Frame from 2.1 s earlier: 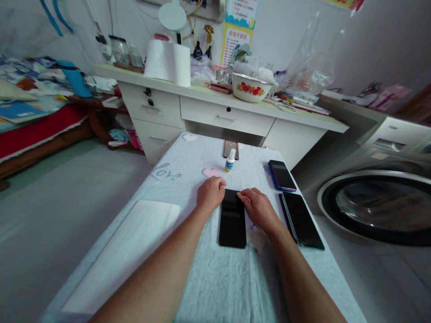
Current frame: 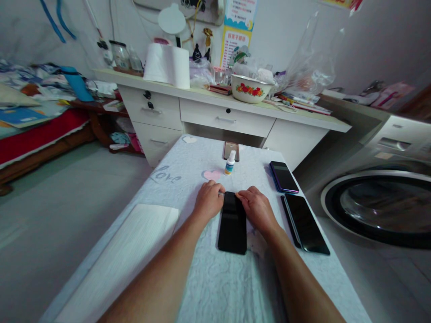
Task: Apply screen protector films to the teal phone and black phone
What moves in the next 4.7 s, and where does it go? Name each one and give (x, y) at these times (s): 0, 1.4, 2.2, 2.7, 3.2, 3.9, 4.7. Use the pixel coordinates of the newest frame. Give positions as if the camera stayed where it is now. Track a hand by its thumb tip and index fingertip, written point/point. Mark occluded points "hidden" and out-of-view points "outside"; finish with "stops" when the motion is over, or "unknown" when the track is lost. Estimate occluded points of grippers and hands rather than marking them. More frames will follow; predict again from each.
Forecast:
right hand: (239, 195)/(236, 198) (242, 193)/(237, 193) (242, 191)/(238, 192) (237, 202)/(231, 203) (238, 194)/(233, 194) (231, 215)/(223, 218) (232, 191)/(228, 194)

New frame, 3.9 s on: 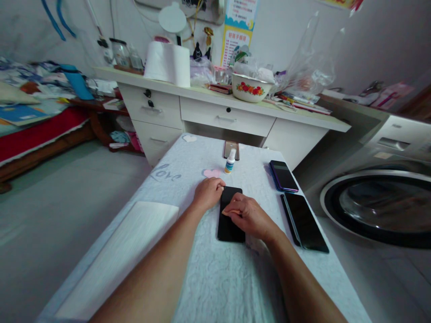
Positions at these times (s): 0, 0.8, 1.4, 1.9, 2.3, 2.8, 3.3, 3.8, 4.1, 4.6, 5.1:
right hand: (231, 213)/(223, 216) (232, 190)/(228, 192) (227, 208)/(221, 214) (227, 191)/(225, 195) (227, 194)/(220, 196) (228, 212)/(221, 216) (228, 227)/(223, 237) (235, 200)/(230, 202) (230, 211)/(222, 214) (231, 221)/(224, 227) (242, 198)/(237, 199)

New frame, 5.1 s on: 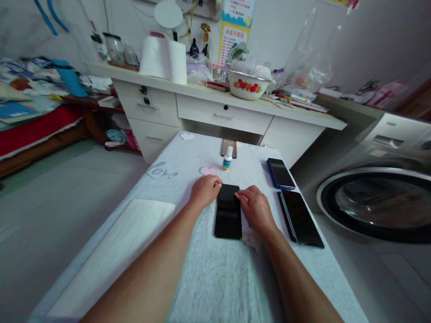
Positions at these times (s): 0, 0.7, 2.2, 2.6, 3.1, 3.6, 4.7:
right hand: (239, 195)/(234, 196) (231, 227)/(225, 234) (239, 202)/(234, 203) (238, 216)/(235, 218) (238, 226)/(237, 228) (240, 198)/(237, 199) (233, 206)/(229, 207)

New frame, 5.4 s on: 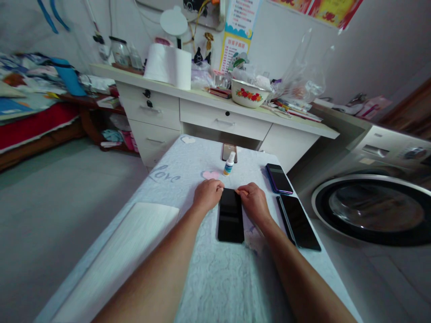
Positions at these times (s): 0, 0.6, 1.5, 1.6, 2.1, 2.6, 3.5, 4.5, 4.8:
right hand: (240, 190)/(236, 192) (240, 195)/(237, 196) (235, 202)/(235, 202) (236, 197)/(235, 198) (239, 189)/(235, 190) (234, 202)/(228, 203) (235, 194)/(231, 195) (229, 205)/(222, 206) (230, 202)/(224, 204)

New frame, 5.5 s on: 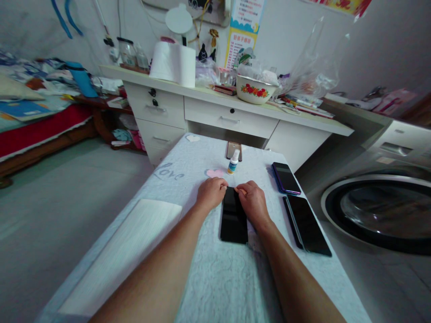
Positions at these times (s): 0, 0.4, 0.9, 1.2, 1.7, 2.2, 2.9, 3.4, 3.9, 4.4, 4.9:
right hand: (239, 189)/(235, 190) (234, 192)/(229, 193) (233, 202)/(226, 204) (233, 197)/(227, 199) (237, 190)/(233, 192) (236, 188)/(232, 190) (229, 198)/(223, 202) (230, 194)/(224, 194) (230, 187)/(226, 188) (238, 188)/(235, 190) (245, 189)/(242, 190)

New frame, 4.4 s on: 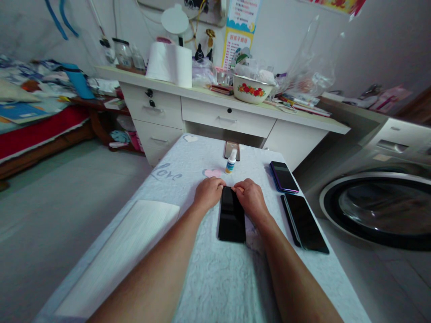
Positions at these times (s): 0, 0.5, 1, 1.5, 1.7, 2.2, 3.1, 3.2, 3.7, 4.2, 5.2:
right hand: (236, 188)/(233, 190) (243, 188)/(240, 190) (232, 186)/(229, 188) (227, 186)/(223, 187) (227, 189)/(222, 191) (227, 186)/(223, 188) (228, 188)/(222, 189) (228, 186)/(224, 188) (237, 187)/(234, 189) (241, 188)/(238, 190) (244, 189)/(240, 191)

